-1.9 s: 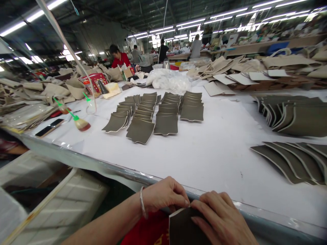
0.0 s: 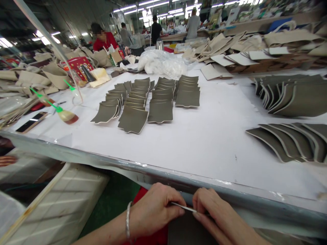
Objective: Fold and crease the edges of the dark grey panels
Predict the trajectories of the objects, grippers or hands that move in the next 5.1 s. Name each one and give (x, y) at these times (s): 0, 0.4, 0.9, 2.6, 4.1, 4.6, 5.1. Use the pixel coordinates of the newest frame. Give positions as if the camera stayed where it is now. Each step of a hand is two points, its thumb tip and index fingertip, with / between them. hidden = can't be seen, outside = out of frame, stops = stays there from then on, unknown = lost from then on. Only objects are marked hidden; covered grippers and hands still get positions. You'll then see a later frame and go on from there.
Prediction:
dark grey panel: (184, 228) (186, 233) (194, 233) hidden outside stops
dark grey panel: (188, 99) (188, 99) (188, 99) (189, 99) hidden (192, 172) (185, 186)
left hand: (183, 214)/(189, 218) (186, 214)/(193, 223) (192, 217)/(198, 221) (201, 108)/(192, 100) unknown
right hand: (199, 210)/(202, 223) (198, 217)/(193, 223) (214, 222)/(219, 234) (208, 73)/(209, 77) (218, 118)/(220, 117) (205, 169)/(204, 171) (196, 182)/(195, 185)

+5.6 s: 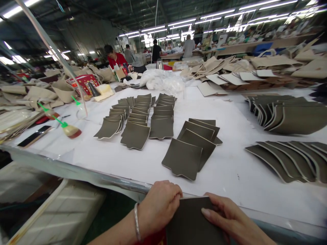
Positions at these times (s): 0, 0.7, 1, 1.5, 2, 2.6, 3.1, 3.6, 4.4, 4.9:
dark grey panel: (192, 220) (191, 223) (193, 224) (198, 224) (195, 224) (188, 231) (186, 238) outside outside outside
left hand: (178, 195)/(181, 206) (176, 196)/(182, 206) (182, 203)/(183, 207) (186, 205)/(186, 207) (183, 207)/(179, 213) (181, 204)/(181, 210) (186, 217)/(189, 221) (185, 228)/(190, 231) (180, 219)/(182, 226) (186, 236)/(187, 235)
right hand: (201, 213)/(199, 217) (199, 214)/(197, 217) (200, 214)/(200, 218) (201, 213)/(203, 217) (201, 214)/(199, 217) (203, 222)/(203, 230) (201, 224)/(194, 217) (190, 225)/(193, 229) outside (203, 240)/(194, 240)

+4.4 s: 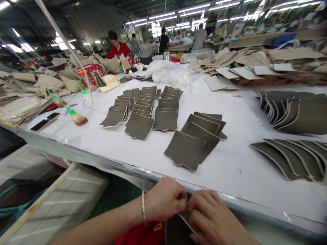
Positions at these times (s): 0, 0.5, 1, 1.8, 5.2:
dark grey panel: (180, 229) (185, 235) (186, 239) (196, 241) outside
dark grey panel: (185, 150) (185, 150) (185, 150) (185, 150) (202, 208)
left hand: (180, 202)/(182, 209) (185, 217)/(186, 217) (181, 221)/(187, 230) (188, 222)/(189, 231) (197, 198)/(191, 205)
right hand: (189, 232)/(195, 233) (201, 222)/(192, 221) (198, 217)/(196, 228) (202, 222)/(206, 236) (220, 219)/(204, 218)

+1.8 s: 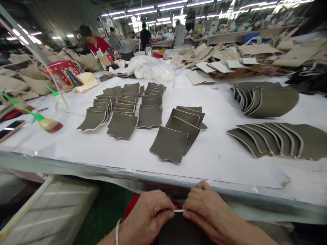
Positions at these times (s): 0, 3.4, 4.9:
dark grey panel: (181, 229) (323, 139) (323, 139)
dark grey panel: (169, 144) (186, 197) (174, 214)
left hand: (172, 213)/(174, 222) (179, 188)/(174, 197) (171, 186)/(173, 193)
right hand: (186, 210)/(189, 222) (196, 204)/(185, 207) (183, 228)/(191, 232)

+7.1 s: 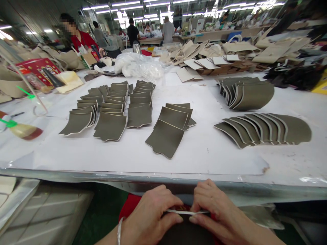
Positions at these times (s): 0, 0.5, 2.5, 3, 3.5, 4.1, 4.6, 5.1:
dark grey panel: (186, 231) (180, 226) (291, 172) (317, 119) (298, 112) hidden hidden hidden
dark grey panel: (165, 139) (165, 139) hidden (168, 146) (175, 161) (167, 197) (164, 204) (165, 203)
left hand: (183, 220)/(185, 214) (168, 213)/(172, 216) unknown
right hand: (190, 213)/(198, 220) (198, 208)/(207, 223) (316, 160)/(309, 169) (277, 101)/(276, 104) (179, 152)/(181, 154) (177, 182)/(170, 182) (171, 187)/(168, 190) (170, 189)/(168, 191)

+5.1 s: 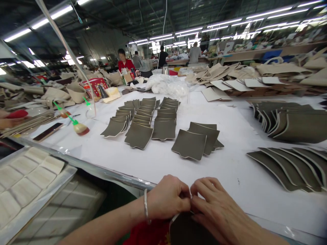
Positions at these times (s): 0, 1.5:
dark grey panel: (185, 230) outside
left hand: (187, 204)/(188, 209) (187, 238)/(194, 242)
right hand: (194, 214)/(193, 216) (202, 232)/(201, 240)

